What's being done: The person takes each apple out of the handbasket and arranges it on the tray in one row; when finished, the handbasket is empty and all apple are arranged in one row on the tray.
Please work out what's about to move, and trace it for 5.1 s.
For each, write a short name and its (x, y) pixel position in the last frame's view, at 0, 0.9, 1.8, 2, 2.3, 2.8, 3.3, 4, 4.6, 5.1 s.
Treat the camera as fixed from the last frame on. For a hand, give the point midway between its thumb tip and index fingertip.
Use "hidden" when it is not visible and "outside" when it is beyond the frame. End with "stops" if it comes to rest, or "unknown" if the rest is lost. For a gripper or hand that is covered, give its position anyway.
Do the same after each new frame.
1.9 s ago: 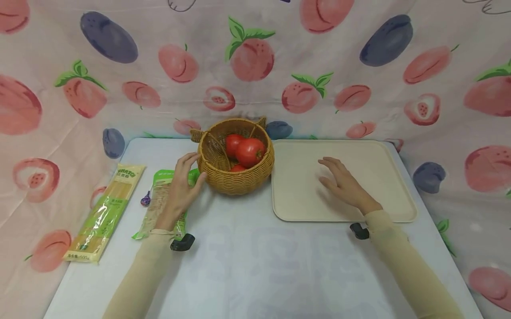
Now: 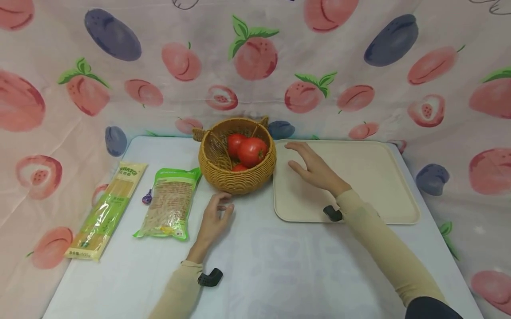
red apple: (252, 152) (252, 152) (251, 151) (249, 150) (249, 151) (250, 146) (256, 141) (264, 137) (275, 138) (284, 138)
left hand: (234, 200) (277, 224) (287, 228) (287, 227) stops
right hand: (288, 155) (260, 146) (248, 148) (246, 147) (245, 148) (246, 142) (251, 137) (262, 131) (272, 131) (282, 131)

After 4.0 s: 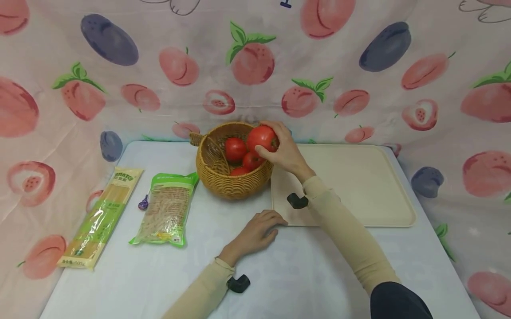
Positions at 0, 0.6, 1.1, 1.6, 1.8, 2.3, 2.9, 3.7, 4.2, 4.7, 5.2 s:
red apple: (262, 141) (273, 142) (282, 142) (289, 146) (292, 148) (294, 155) (294, 164) (294, 168) stops
right hand: (260, 135) (270, 135) (280, 135) (285, 140) (287, 142) (290, 149) (290, 160) (290, 162) (291, 162) (294, 157) (291, 153)

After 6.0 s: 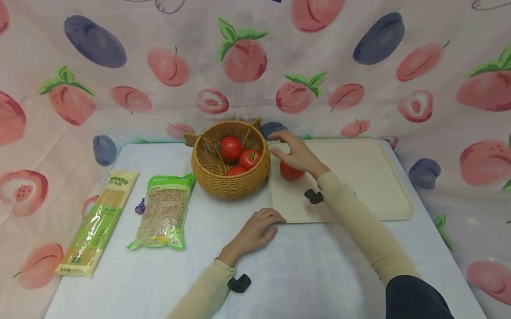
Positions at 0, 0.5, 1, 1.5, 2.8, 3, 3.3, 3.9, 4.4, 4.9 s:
right hand: (271, 145) (261, 147) (252, 149) (246, 155) (241, 157) (241, 157) (241, 159) (241, 160) (239, 164) (235, 160)

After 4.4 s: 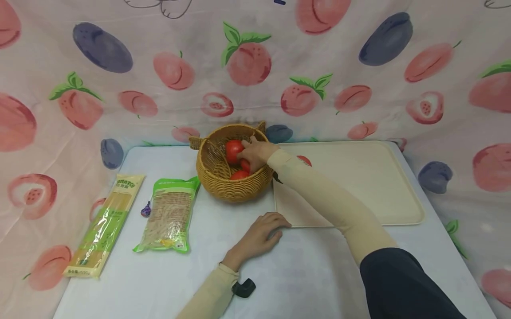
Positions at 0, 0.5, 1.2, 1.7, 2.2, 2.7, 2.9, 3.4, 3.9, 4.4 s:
red apple: (248, 163) (245, 161) (242, 158) (239, 154) (239, 151) (247, 147) (250, 146) (256, 145) (262, 144) (274, 143)
right hand: (243, 167) (239, 162) (237, 163) (236, 155) (236, 150) (241, 145) (243, 143) (251, 142) (258, 141) (270, 139)

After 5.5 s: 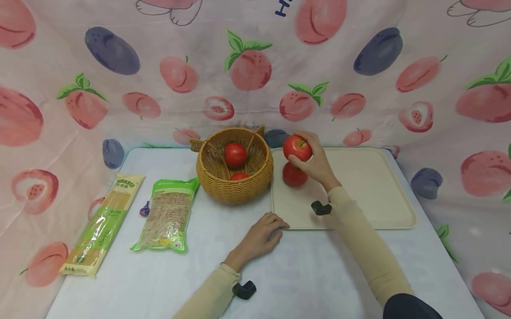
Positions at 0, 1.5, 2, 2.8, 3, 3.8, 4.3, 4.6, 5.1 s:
red apple: (297, 149) (318, 160) (320, 164) (320, 168) stops
right hand: (293, 145) (315, 155) (317, 158) (316, 164) (315, 165) (317, 165) (320, 163) (321, 159) (313, 158)

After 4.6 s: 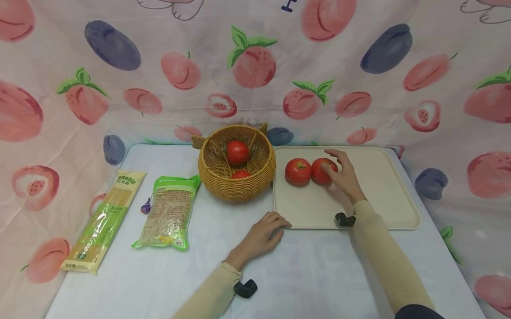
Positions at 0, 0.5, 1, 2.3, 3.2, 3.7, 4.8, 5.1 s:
right hand: (324, 159) (317, 158) (304, 157) (278, 155) (262, 155) (249, 160) (240, 172) (239, 174)

